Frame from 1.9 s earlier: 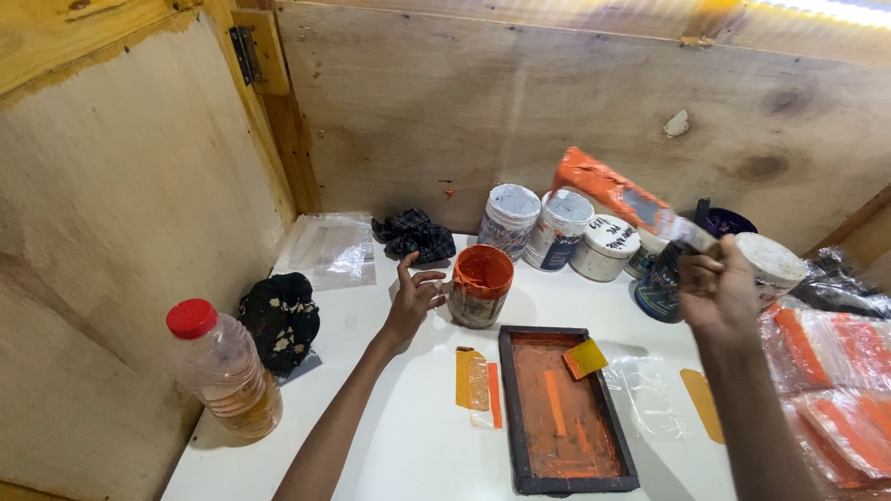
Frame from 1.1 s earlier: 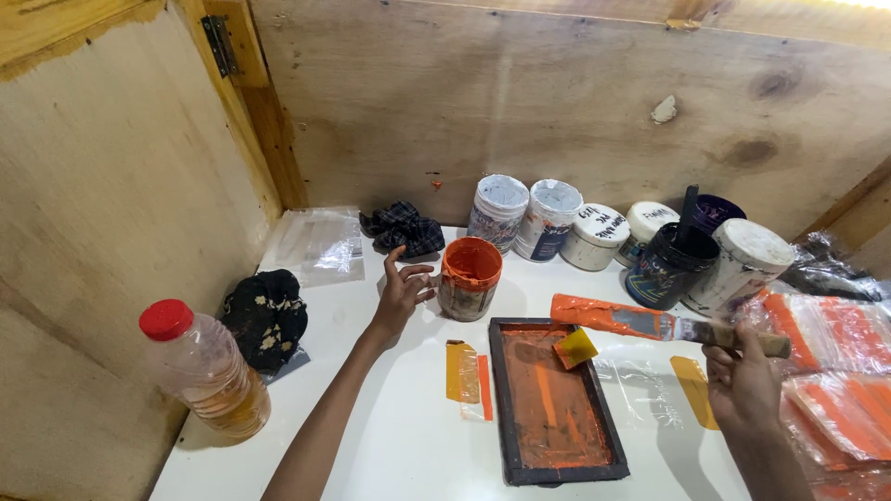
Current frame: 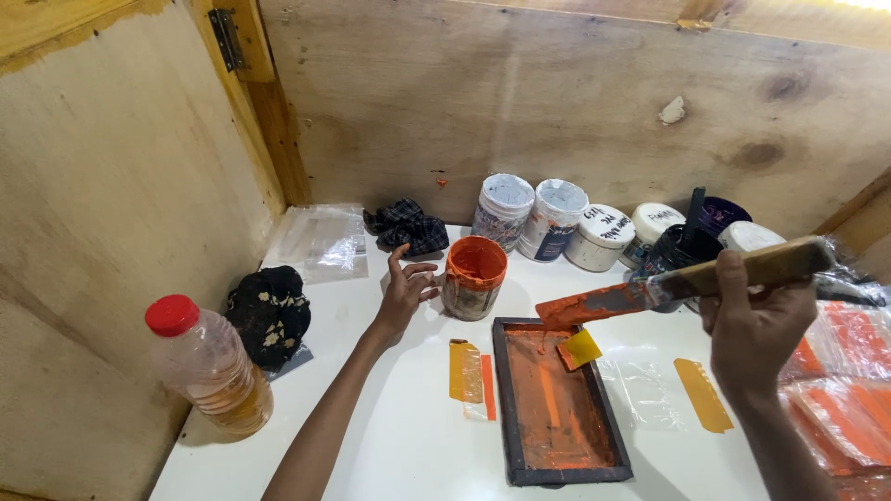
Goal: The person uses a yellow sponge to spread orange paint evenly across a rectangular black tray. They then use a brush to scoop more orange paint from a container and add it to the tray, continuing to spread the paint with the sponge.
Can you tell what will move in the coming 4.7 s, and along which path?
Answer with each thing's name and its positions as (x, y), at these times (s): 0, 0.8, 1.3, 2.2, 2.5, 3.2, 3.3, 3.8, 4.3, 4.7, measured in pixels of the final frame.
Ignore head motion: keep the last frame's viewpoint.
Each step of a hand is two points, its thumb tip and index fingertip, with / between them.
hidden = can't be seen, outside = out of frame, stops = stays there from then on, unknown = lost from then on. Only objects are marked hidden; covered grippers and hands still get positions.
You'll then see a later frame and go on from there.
paint-covered spatula with wooden handle: (675, 287) (609, 289) (652, 261) (708, 295) (712, 296) (699, 249) (684, 232) (573, 220) (529, 233) (525, 236)
left hand: (431, 272)/(410, 246) (428, 274)/(409, 247) (432, 273)/(411, 246) (432, 274)/(413, 247) (431, 272)/(412, 246) (431, 272)/(412, 246) (431, 271)/(411, 245) (430, 271)/(410, 245) (425, 268)/(420, 248) (414, 264)/(411, 238)
right hand: (726, 252)/(739, 272) (614, 262)/(636, 255) (671, 230)/(702, 228) (794, 269)/(796, 295) (789, 279)/(789, 297) (771, 250)/(778, 269) (756, 231)/(762, 255) (623, 179)/(635, 193) (548, 204)/(563, 214) (589, 308)/(592, 311)

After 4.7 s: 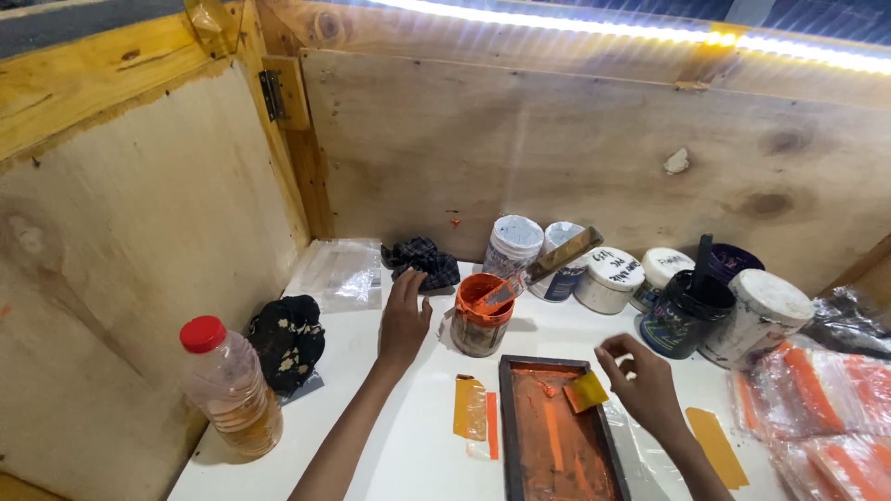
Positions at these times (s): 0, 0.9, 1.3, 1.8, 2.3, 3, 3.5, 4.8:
small yellow sponge squeegee: (585, 392) (585, 392) (585, 392) (583, 395) (584, 386) (546, 374) (541, 379) (545, 410)
left hand: (425, 300)/(424, 274) (425, 302)/(422, 295) (426, 303)/(421, 295) (427, 322)/(420, 301) (539, 497)/(524, 403) outside/(499, 390) outside/(519, 412) outside/(514, 413)
right hand: (596, 351)/(599, 354) (618, 374)/(616, 376) (615, 374)/(614, 379) (598, 377)/(602, 379) (596, 383)/(599, 367) (557, 375)/(555, 361) (553, 381)/(546, 368) (565, 420)/(546, 402)

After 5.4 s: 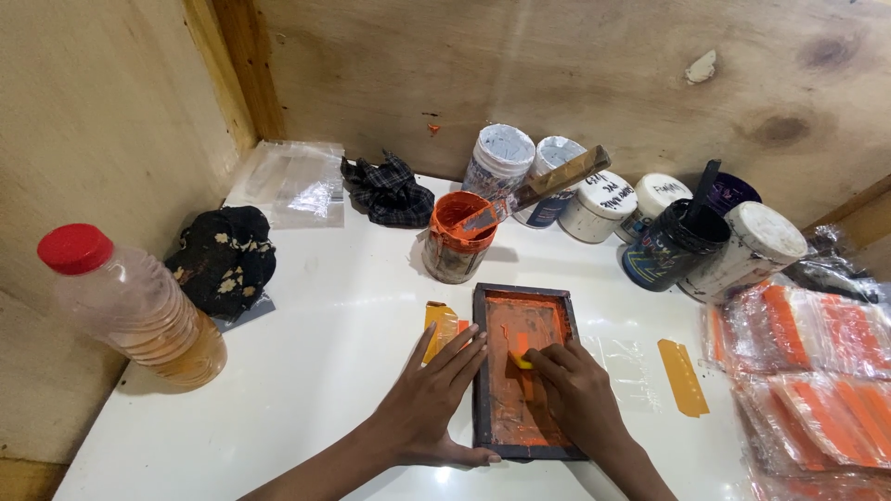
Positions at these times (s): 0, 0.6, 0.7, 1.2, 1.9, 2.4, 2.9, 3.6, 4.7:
small yellow sponge squeegee: (521, 362) (523, 399) (526, 399) (515, 297) (505, 329) (520, 378) (547, 335) (523, 324) (553, 351)
right hand: (539, 379)/(527, 352) (545, 413)/(534, 390) (539, 412)/(533, 392) (524, 299)/(515, 288) (523, 334)/(512, 318) (539, 379)/(524, 368) (562, 334)/(550, 326) (537, 336)/(529, 318) (564, 347)/(551, 325)

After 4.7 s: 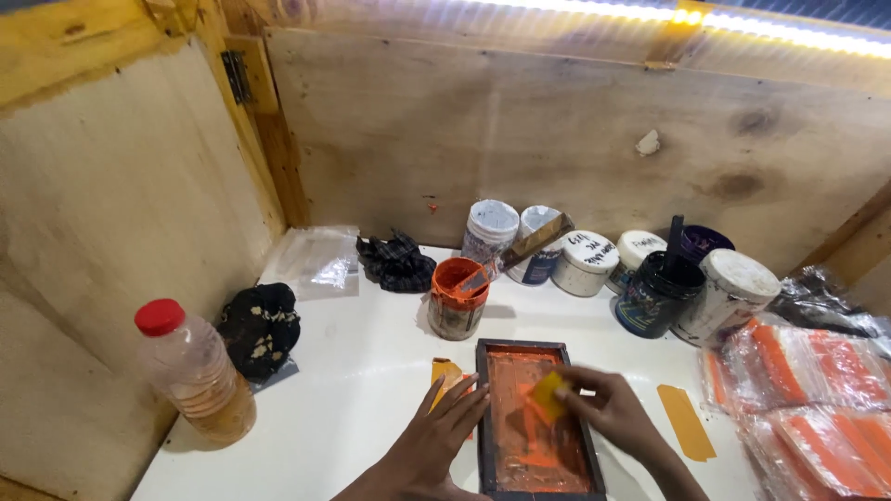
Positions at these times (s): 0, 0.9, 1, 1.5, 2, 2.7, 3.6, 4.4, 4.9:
small yellow sponge squeegee: (548, 397) (561, 376) stops
clear plastic bag with orange stripes: (468, 384) (468, 384) (468, 384) (468, 384) (468, 384) (468, 384) (466, 403) stops
left hand: outside/(492, 396) (441, 374)/(450, 365) (440, 373)/(451, 364) (439, 376)/(447, 352) (444, 379)/(450, 348) (456, 396)/(442, 339) (452, 410)/(441, 348) stops
right hand: (557, 392)/(546, 373) (565, 376)/(570, 353) (567, 377)/(571, 353) (567, 378)/(571, 349) (567, 379)/(571, 348) (563, 388)/(569, 343) (566, 398)/(560, 365) stops

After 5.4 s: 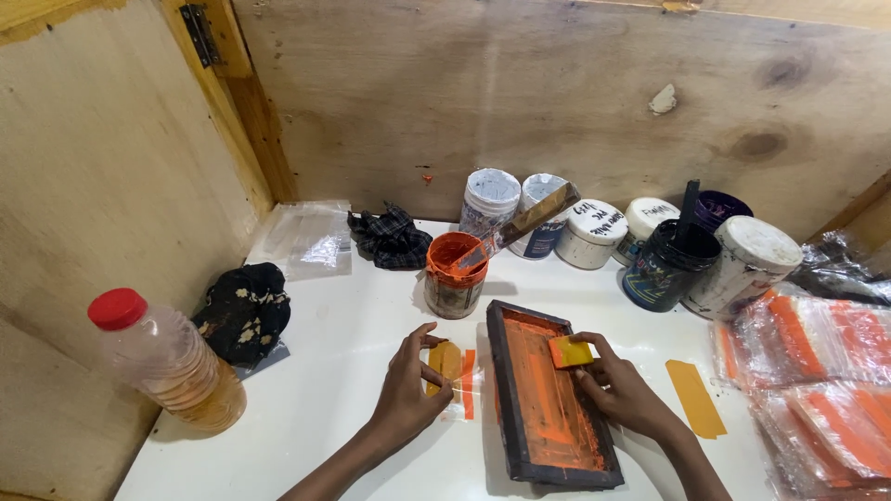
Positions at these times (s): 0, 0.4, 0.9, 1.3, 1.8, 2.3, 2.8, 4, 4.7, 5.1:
small yellow sponge squeegee: (571, 351) (599, 330) (619, 322) (618, 322) (599, 333) (580, 346) (577, 350) (579, 340) (538, 328) (533, 330)
rectangular black screen tray: (553, 395) (588, 368) (601, 359) (601, 361) (576, 374) (555, 393) stops
clear plastic bag with orange stripes: (469, 385) (490, 391) (490, 389) (493, 386) (471, 382) (465, 359) stops
left hand: (450, 386)/(435, 328) (440, 384)/(427, 323) (461, 390)/(432, 326) (454, 391)/(428, 324) (436, 386)/(415, 323) (439, 370)/(407, 312) (413, 347)/(390, 301) (513, 482)/(501, 389) stops
right hand: (577, 372)/(569, 341) (609, 351)/(602, 323) (626, 342)/(620, 313) (625, 343)/(620, 313) (606, 355)/(602, 321) (587, 369)/(579, 335) (585, 370)/(577, 342) (598, 339)/(595, 322) (553, 327)/(546, 316) (556, 337)/(541, 324)

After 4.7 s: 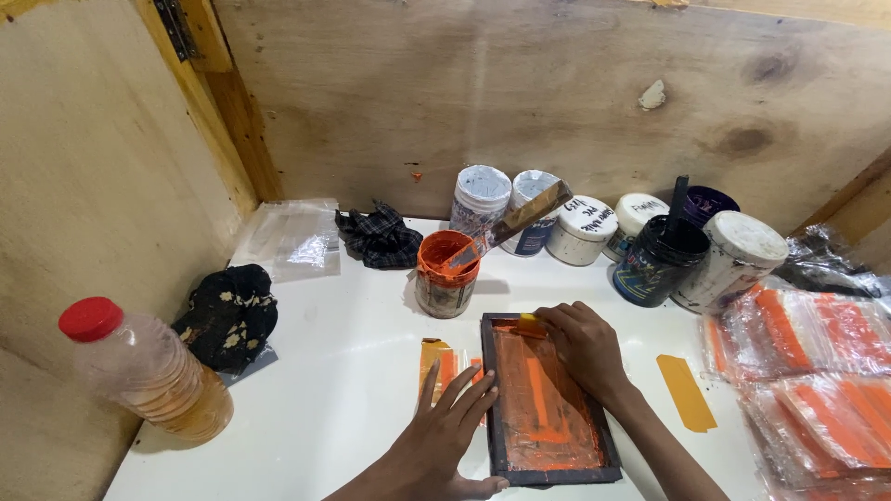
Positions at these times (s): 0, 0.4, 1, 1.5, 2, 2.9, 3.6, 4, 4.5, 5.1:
small yellow sponge squeegee: (530, 326) (525, 328) (528, 354) (535, 388) (541, 424) (563, 327) (518, 334) (519, 355) (528, 395) (555, 358)
right hand: (546, 324)/(539, 314) (549, 334)/(534, 321) (561, 370)/(537, 352) (565, 411)/(542, 383) (570, 451)/(549, 423) (558, 332)/(566, 339) (532, 346)/(523, 337) (540, 364)/(525, 349) (548, 401)/(535, 386) (577, 359)/(562, 354)

